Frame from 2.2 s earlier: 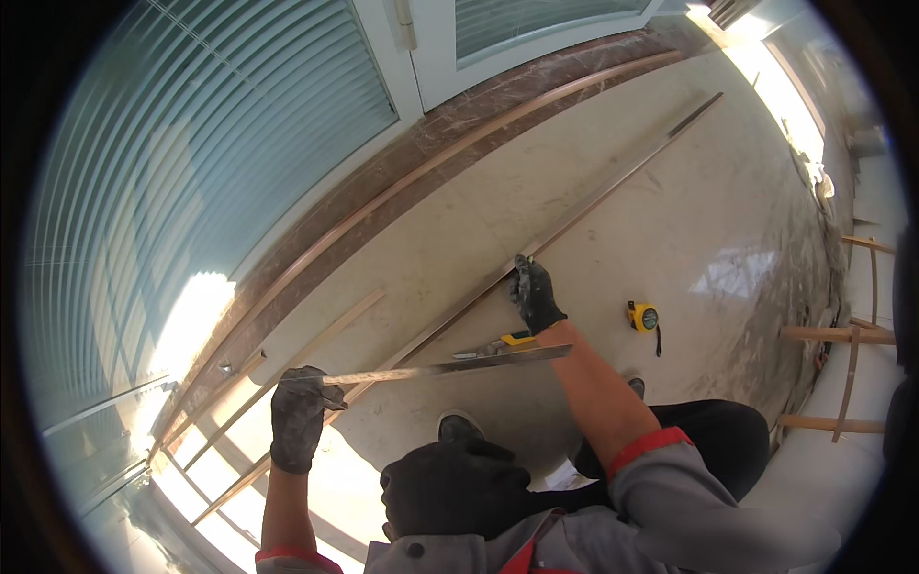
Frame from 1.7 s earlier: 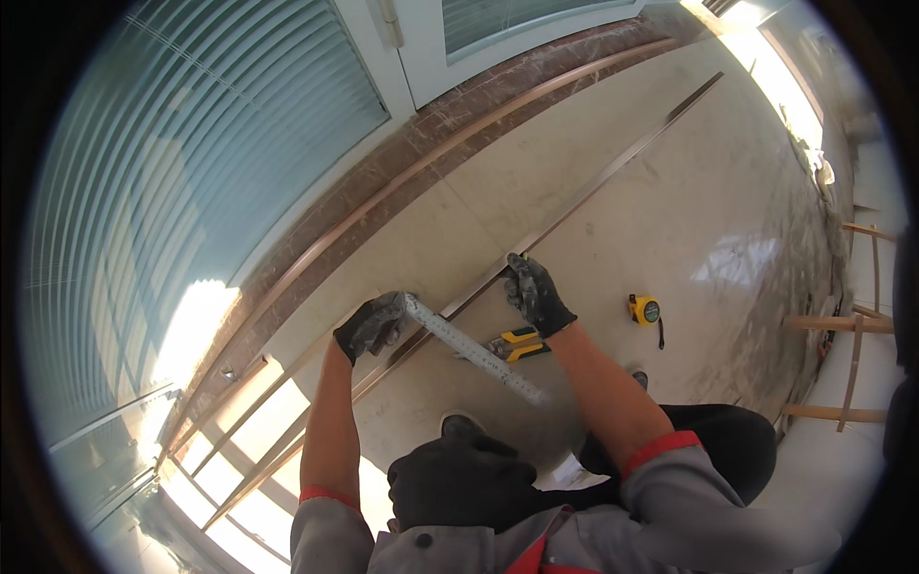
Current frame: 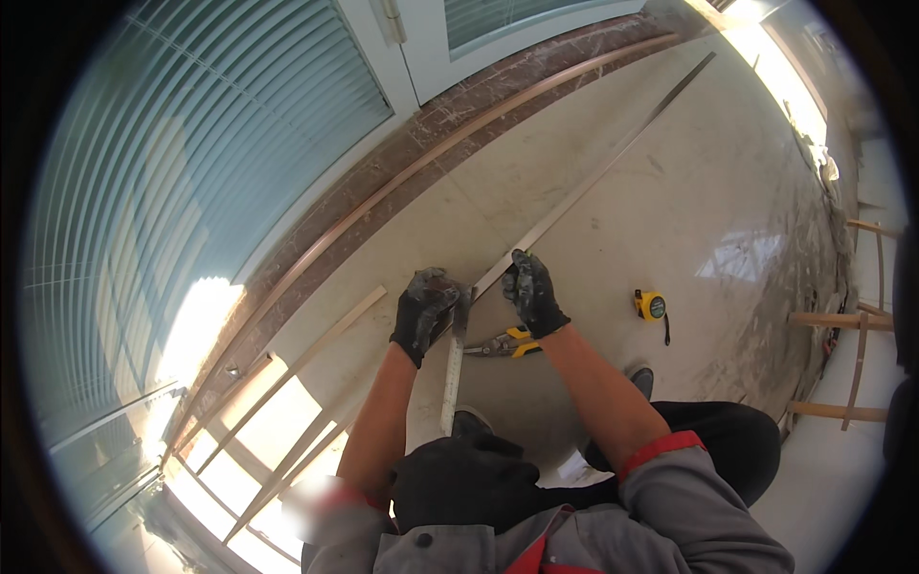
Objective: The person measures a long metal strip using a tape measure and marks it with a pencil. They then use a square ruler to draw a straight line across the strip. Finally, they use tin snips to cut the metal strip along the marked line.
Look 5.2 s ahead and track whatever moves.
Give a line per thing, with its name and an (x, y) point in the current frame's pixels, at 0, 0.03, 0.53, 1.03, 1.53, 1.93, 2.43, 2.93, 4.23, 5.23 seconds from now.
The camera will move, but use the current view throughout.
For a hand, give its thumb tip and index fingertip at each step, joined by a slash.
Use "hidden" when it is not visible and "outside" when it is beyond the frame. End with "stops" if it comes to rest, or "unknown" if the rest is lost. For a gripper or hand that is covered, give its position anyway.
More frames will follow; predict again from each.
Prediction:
steel square ruler: (457, 346) (456, 344) (454, 348) (452, 350) (464, 348) (464, 347) (470, 349) (469, 351) (473, 352) (476, 353)
left hand: (450, 296)/(447, 278) (449, 294)/(446, 276) (450, 302)/(439, 286) (448, 300)/(432, 279) (467, 296)/(449, 277) (469, 294)/(455, 274) (477, 291)/(459, 274) (474, 291)/(456, 274) (470, 299)/(462, 279) (473, 301)/(462, 282)
right hand: (515, 252)/(519, 262) (515, 252)/(519, 262) (516, 247)/(519, 258) (516, 243)/(521, 254) (523, 238)/(524, 247) (523, 234)/(524, 244) (524, 235)/(531, 248) (523, 235)/(529, 247) (508, 244)/(517, 256) (511, 292)/(510, 282)

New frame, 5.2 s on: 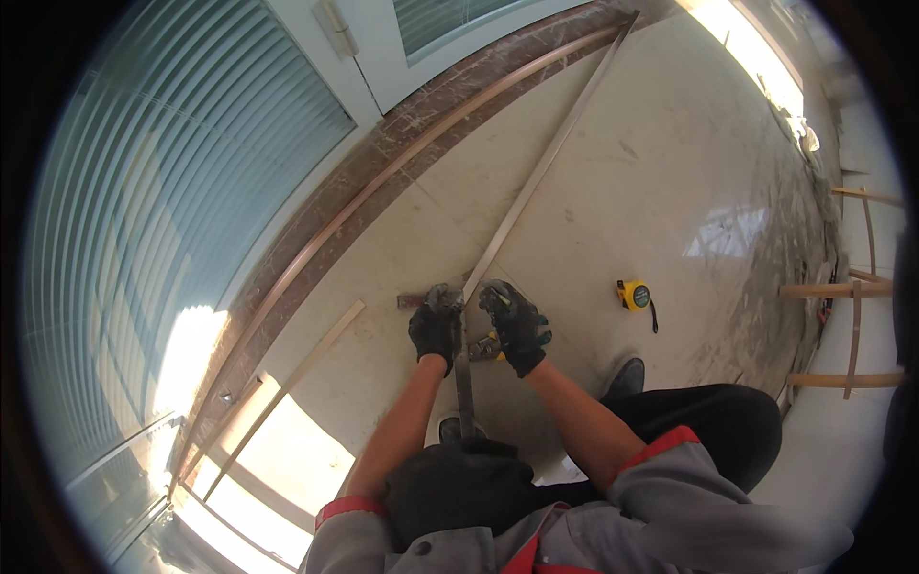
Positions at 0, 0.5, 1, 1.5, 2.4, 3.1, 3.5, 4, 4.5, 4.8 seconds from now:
left hand: (453, 306)/(440, 289) (454, 306)/(440, 288) (452, 315)/(439, 289) (452, 336)/(442, 293) (450, 332)/(440, 299) stops
right hand: (488, 295)/(487, 284) (470, 324)/(477, 328) (457, 325)/(469, 328) (460, 325)/(472, 327) (461, 328)/(474, 330) (459, 328)/(467, 330) (458, 329)/(465, 326) (459, 327)/(468, 330) stops

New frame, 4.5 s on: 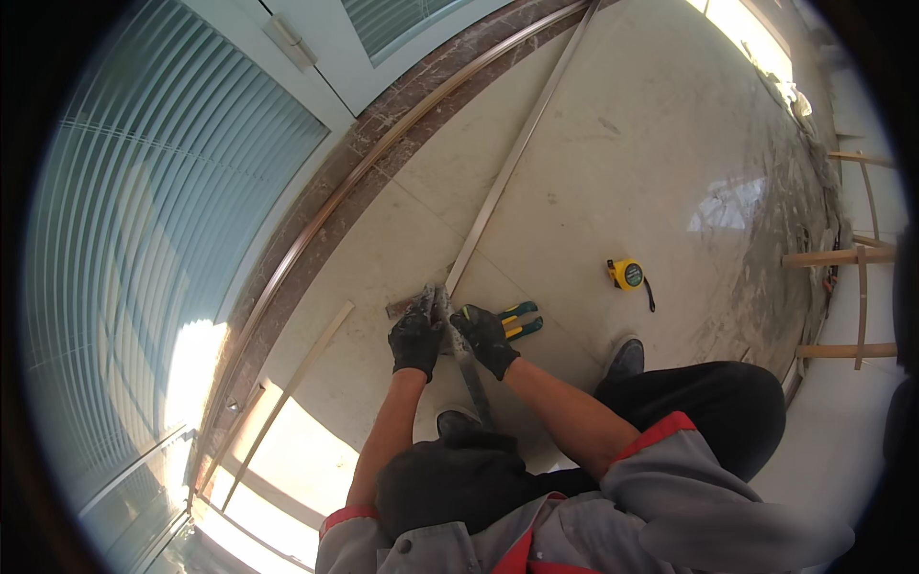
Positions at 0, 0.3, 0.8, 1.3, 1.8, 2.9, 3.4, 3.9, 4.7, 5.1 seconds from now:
yellow pencil: (465, 313) (464, 313) (464, 303) (464, 290) (474, 315) (470, 317) (476, 290) hidden hidden hidden
right hand: (453, 316)/(463, 322) (453, 317)/(464, 323) (481, 288)/(480, 294) (479, 278)/(472, 286) (460, 319)/(462, 323) (456, 320)/(468, 328) (483, 280)/(481, 278) (460, 302)/(459, 286) stops

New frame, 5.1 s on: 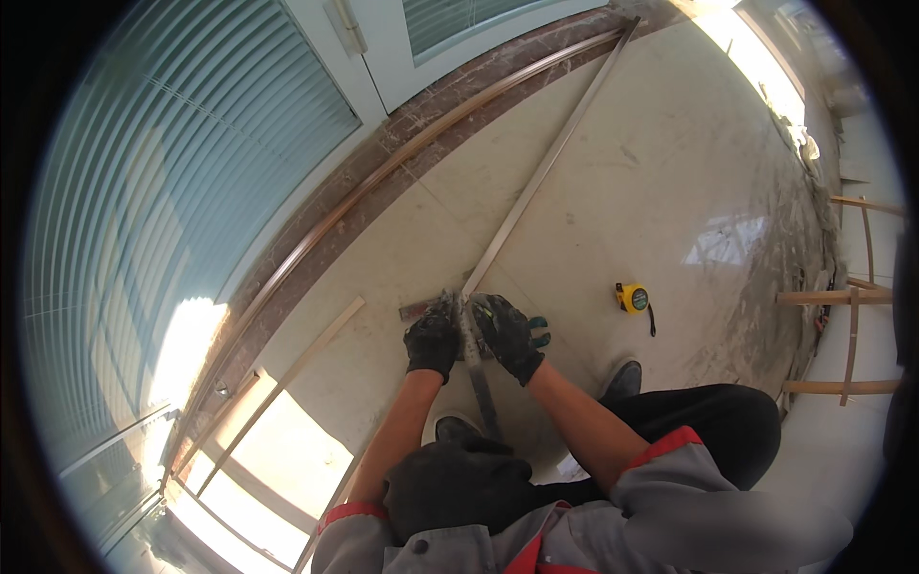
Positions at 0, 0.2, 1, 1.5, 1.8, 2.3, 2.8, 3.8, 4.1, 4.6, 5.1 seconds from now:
long rose-gold metal strip: (471, 284) (469, 283) (469, 287) (448, 283) (455, 290) (446, 292) (446, 298) (413, 304) (411, 301) (386, 332) (386, 332)
steel square ruler: (472, 353) (470, 354) (472, 359) (541, 291) (551, 301) (540, 300) (528, 336) stops
yellow and green tin snips: (534, 333) (534, 333) (534, 333) (534, 333) (534, 333) (534, 333) (534, 333) (506, 365) (533, 299) (439, 350) (434, 344)
left hand: (446, 320)/(444, 298) (446, 320)/(445, 297) (449, 322)/(441, 297) (438, 316)/(428, 294) (439, 314)/(442, 312) (430, 317)/(435, 313) (427, 320)/(432, 315) (402, 326)/(407, 326) (398, 324)/(397, 325) (458, 370)/(459, 373) (437, 375)/(437, 375)
right hand: (476, 314)/(475, 300) (473, 313)/(473, 296) (469, 334)/(472, 327) (547, 279)/(543, 281) (561, 283)/(558, 285) (550, 280)/(550, 286) (490, 283)/(480, 282) (533, 372)/(533, 356) (538, 319)/(537, 305) (456, 353)/(456, 348) (460, 370)/(440, 353)

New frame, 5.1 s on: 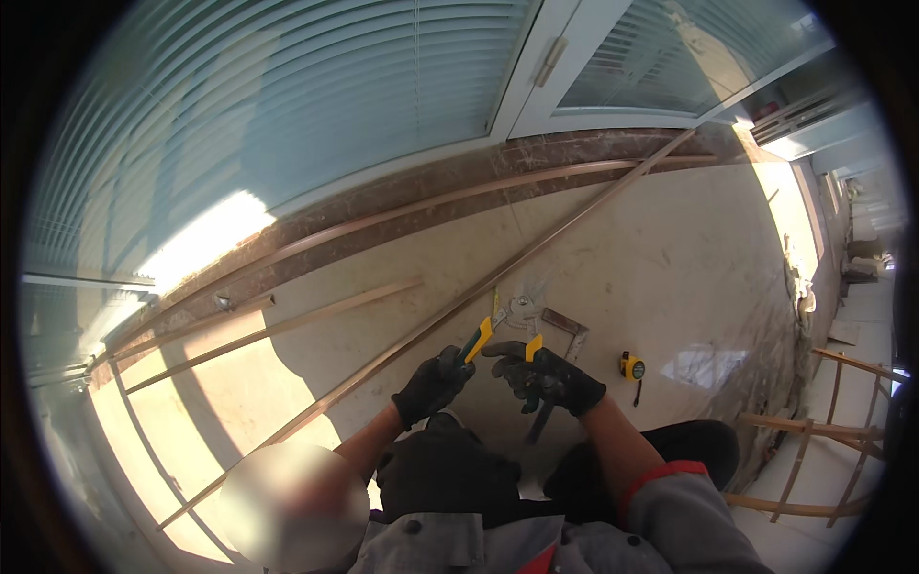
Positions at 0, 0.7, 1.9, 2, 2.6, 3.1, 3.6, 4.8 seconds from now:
yellow and green tin snips: (513, 330) (528, 343) (492, 355) (492, 354) (492, 353) (506, 343) (500, 343) (496, 348)
left hand: (473, 367)/(469, 368) (420, 339)/(418, 321) (411, 350)/(422, 310) (411, 351)/(422, 310) (410, 351)/(422, 309) (402, 352)/(414, 312) (401, 354)/(414, 314) (437, 326)/(436, 301)
right hand: (511, 364)/(489, 347) (529, 370)/(514, 355) (490, 381)/(491, 346) (490, 381)/(492, 346) (492, 380)/(494, 347) (501, 372)/(503, 343) (500, 372)/(501, 337) (490, 372)/(498, 348)

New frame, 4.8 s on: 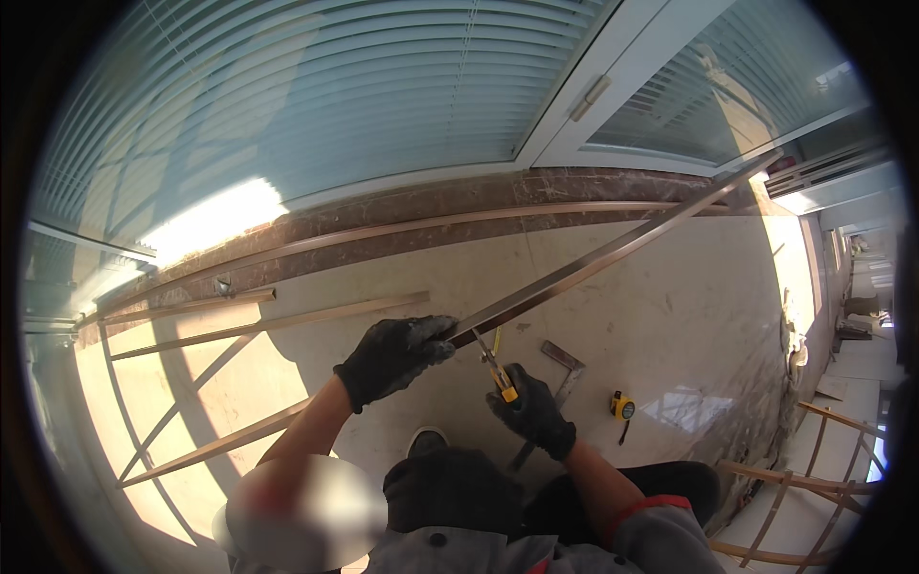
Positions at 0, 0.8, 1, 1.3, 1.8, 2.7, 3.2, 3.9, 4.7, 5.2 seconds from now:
long rose-gold metal strip: (474, 327) (472, 326) (470, 326) (465, 326) (456, 329) (445, 320) stops
yellow and green tin snips: (500, 377) (493, 371) (491, 372) (487, 374) (484, 374) (486, 377) (477, 373) (461, 364) stops
left hand: (447, 349)/(448, 324) (444, 348)/(446, 319) (442, 346)/(444, 318) (442, 349)/(443, 321) (433, 350)/(434, 325) (421, 336)/(418, 330) (418, 328)/(421, 336) (420, 330)/(429, 321) stops
right hand: (489, 399)/(500, 377) (494, 393)/(503, 369) (494, 393)/(501, 370) (491, 402)/(494, 376) (490, 394)/(501, 377) (485, 402)/(494, 374) (484, 404)/(488, 371) (462, 394)/(470, 362) (457, 393)/(464, 375) (454, 383)/(467, 373)

